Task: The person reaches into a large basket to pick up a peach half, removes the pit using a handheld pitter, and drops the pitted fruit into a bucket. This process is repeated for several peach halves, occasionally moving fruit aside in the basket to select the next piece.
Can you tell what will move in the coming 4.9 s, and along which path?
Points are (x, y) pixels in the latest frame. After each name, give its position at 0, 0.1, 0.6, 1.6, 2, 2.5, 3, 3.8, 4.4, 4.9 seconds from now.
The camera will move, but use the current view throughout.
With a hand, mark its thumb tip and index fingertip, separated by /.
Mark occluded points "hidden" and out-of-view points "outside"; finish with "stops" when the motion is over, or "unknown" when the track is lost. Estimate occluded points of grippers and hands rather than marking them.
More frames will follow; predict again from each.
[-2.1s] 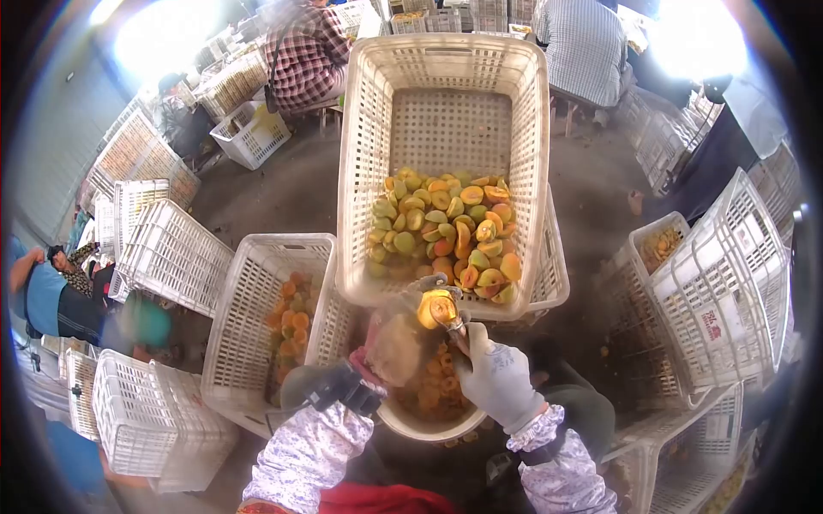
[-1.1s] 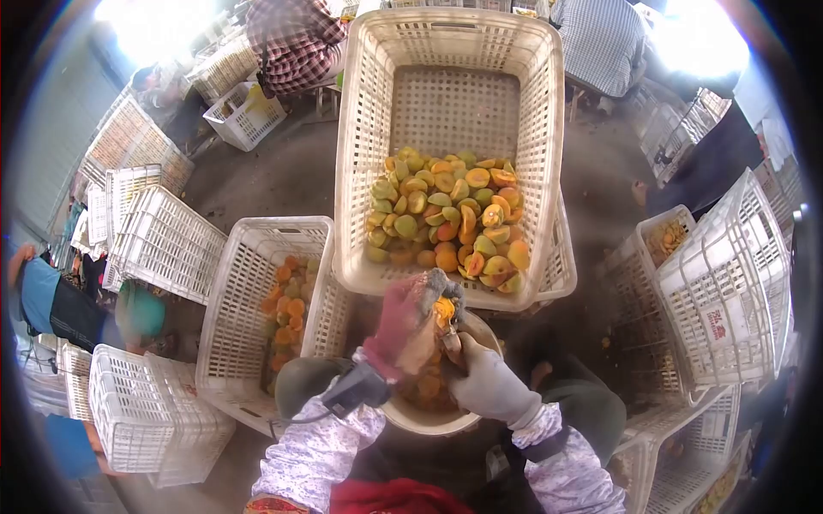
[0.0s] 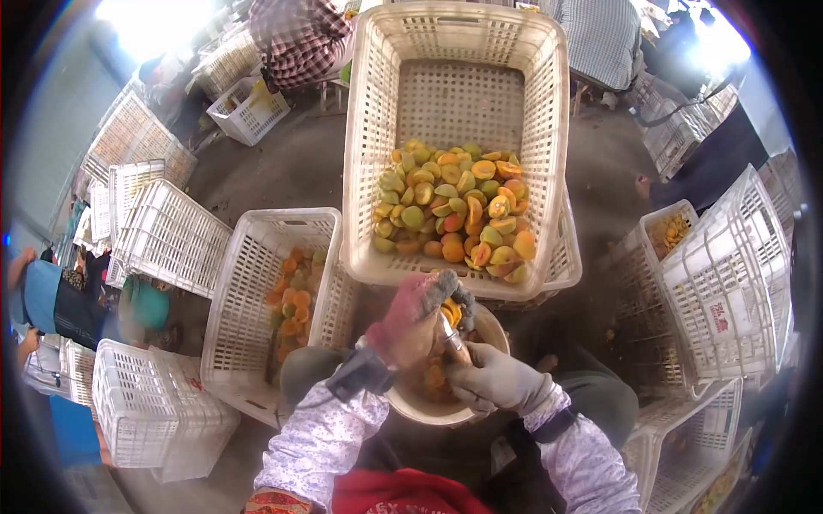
metal loop pitter with wooden handle: (453, 342) (448, 344) (449, 366) (535, 308) (524, 301) (535, 298) (480, 312) (465, 322) (456, 328) (446, 336)
peach half: (450, 312) (445, 309) (364, 273) hidden hidden hidden hidden hidden hidden hidden
peach half: hidden hidden hidden hidden hidden hidden (462, 294) (450, 297) (449, 305) (444, 310)
left hand: (446, 276)/(459, 300) (439, 271)/(455, 296) (336, 254)/(349, 251) (449, 243)/(439, 229) (463, 250)/(449, 240) (450, 259)/(447, 244) (457, 288)/(471, 280) (426, 259)/(463, 275) (423, 265)/(453, 281) (440, 287)/(454, 277)
right hand: (448, 377)/(448, 384) (446, 376)/(443, 383) (447, 383)/(460, 373) (526, 332)/(538, 324) (514, 326)/(525, 317) (522, 322)/(533, 312) (484, 338)/(494, 316) (465, 349)/(474, 322) (457, 358)/(455, 335) (444, 377)/(452, 390)

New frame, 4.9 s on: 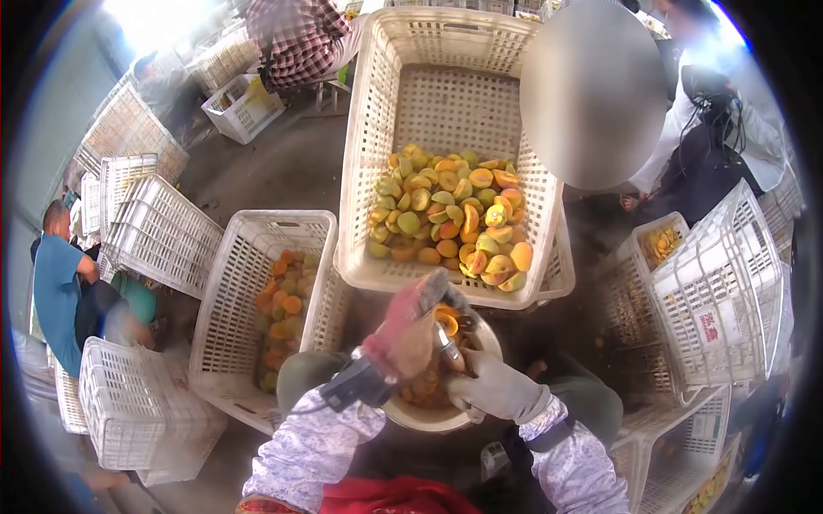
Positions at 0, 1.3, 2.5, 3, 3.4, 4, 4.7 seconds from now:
metal loop pitter with wooden handle: (446, 344) (480, 335) (468, 327) (460, 342) (453, 345) hidden hidden
peach half: hidden (465, 305) (452, 306) (438, 319) hidden hidden (401, 284)
left hand: (442, 296)/(455, 286) (452, 303)/(469, 282) (444, 307)/(460, 298) (415, 306)/(436, 311) (441, 298)/(455, 305) (451, 298)/(461, 299) (366, 273)/(401, 280)
right hand: (444, 385)/(452, 398) (484, 362)/(494, 339) (470, 355)/(480, 332) (463, 363)/(467, 344) (457, 369)/(447, 358) (433, 389)/(424, 377) (470, 376)/(475, 349)

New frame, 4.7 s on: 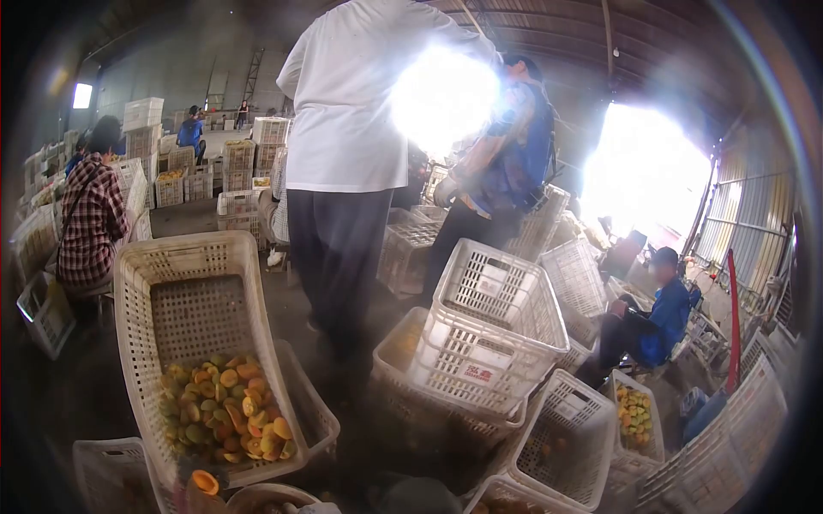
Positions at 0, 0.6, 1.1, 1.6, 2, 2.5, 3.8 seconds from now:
metal loop pitter with wooden handle: hidden hidden hidden hidden (287, 487) (295, 469) (261, 492)
peach half: (204, 482) (225, 491) (227, 488) (229, 485) (230, 482) (122, 493) hidden
left hand: (178, 481)/(203, 479) (208, 488)/(225, 476) unknown

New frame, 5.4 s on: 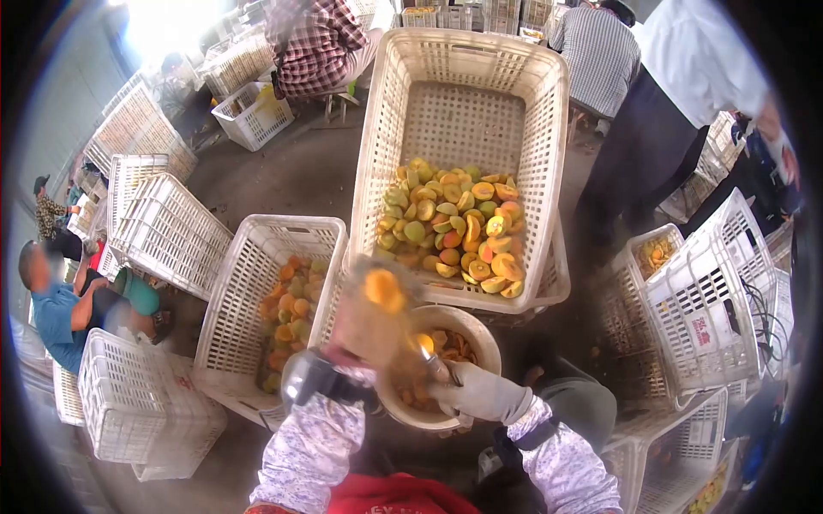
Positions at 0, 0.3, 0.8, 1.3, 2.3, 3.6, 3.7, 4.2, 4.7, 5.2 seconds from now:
metal loop pitter with wooden handle: (437, 368) (453, 373) (486, 370) (475, 323) (447, 337) (446, 383) (446, 387) (502, 337) (480, 326) (458, 338)
peach half: (383, 289) (278, 293) hidden hidden hidden hidden hidden hidden hidden hidden
peach half: hidden hidden hidden (441, 288) (440, 314) (304, 287) hidden hidden hidden hidden
peach half: hidden hidden hidden hidden hidden hidden hidden hidden (466, 300) (449, 310)
left hand: (370, 285)/(394, 279) (268, 280)/(277, 273) (418, 245)/(422, 225) (425, 274)/(445, 270) (439, 296)/(447, 297) (297, 280)/(287, 267) (294, 282)/(283, 268) (452, 266)/(447, 259) (460, 312)/(460, 272) (426, 276)/(456, 290)
right hand: (433, 396)/(426, 397) (458, 387)/(471, 374) (486, 379)/(496, 366) (479, 344)/(488, 326) (448, 363)/(456, 341) (452, 397)/(464, 386) (451, 402)/(464, 391) (507, 357)/(519, 349) (480, 349)/(493, 326) (458, 358)/(468, 327)

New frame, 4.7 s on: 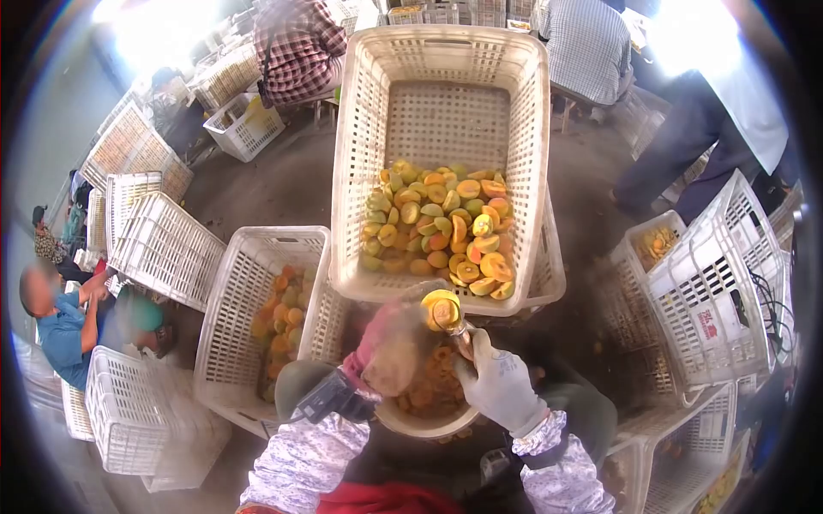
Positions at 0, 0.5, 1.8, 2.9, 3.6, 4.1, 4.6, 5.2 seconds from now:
metal loop pitter with wooden handle: (459, 334) (440, 346) (456, 358) (427, 342) (422, 360) (445, 386) (523, 322) (464, 337)
peach half: (441, 308) (425, 319) hidden hidden hidden hidden hidden hidden
peach half: hidden hidden hidden (408, 314) (415, 336) hidden hidden hidden
left hand: (434, 322)/(435, 278) (400, 284)/(432, 298) (400, 241)/(394, 231) (387, 293)/(418, 299) (408, 316)/(422, 303) (294, 305)/(288, 293) (469, 277)/(457, 262) (433, 301)/(456, 295)
right hand: (460, 359)/(473, 334) (440, 368)/(449, 335) (468, 375)/(477, 367) (430, 372)/(431, 336) (423, 392)/(429, 401) (455, 400)/(469, 394) (523, 346)/(534, 332) (472, 366)/(479, 342)

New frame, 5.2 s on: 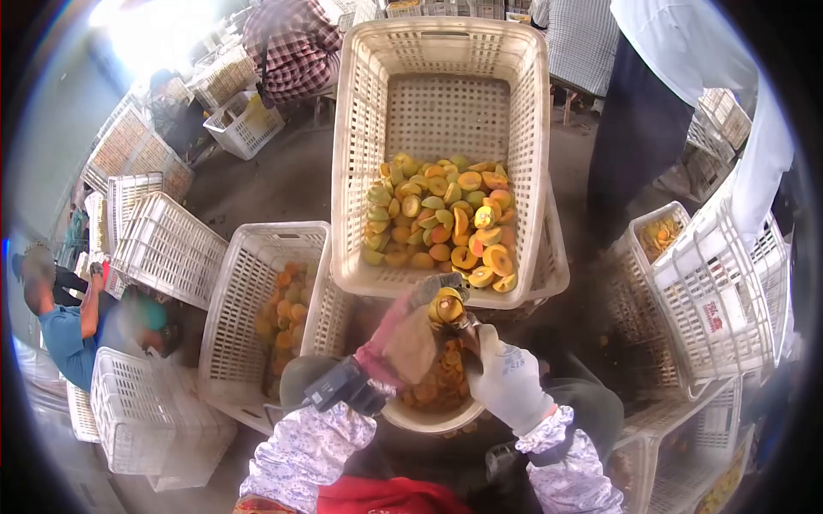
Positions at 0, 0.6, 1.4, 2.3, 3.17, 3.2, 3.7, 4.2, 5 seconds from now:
metal loop pitter with wooden handle: (465, 330) (448, 338) (434, 350) (428, 349) (435, 347) (435, 348) (428, 365) (439, 379) (555, 298)
peach half: (446, 306) (437, 310) (426, 323) (427, 324) (423, 323) (425, 324) (425, 336) (274, 299) hidden
left hand: (434, 294)/(457, 287) (415, 290)/(439, 297) (425, 318)/(427, 305) (422, 321)/(429, 301) (402, 293)/(430, 306) (405, 295)/(432, 309) (425, 316)/(441, 312) (273, 284)/(277, 271) (467, 278)/(476, 268)
right hand: (474, 359)/(481, 335) (451, 361)/(460, 333) (426, 379)/(425, 360) (423, 376)/(421, 362) (431, 374)/(437, 369) (433, 368)/(437, 355) (422, 397)/(439, 409) (445, 393)/(458, 385) (544, 332)/(552, 323)

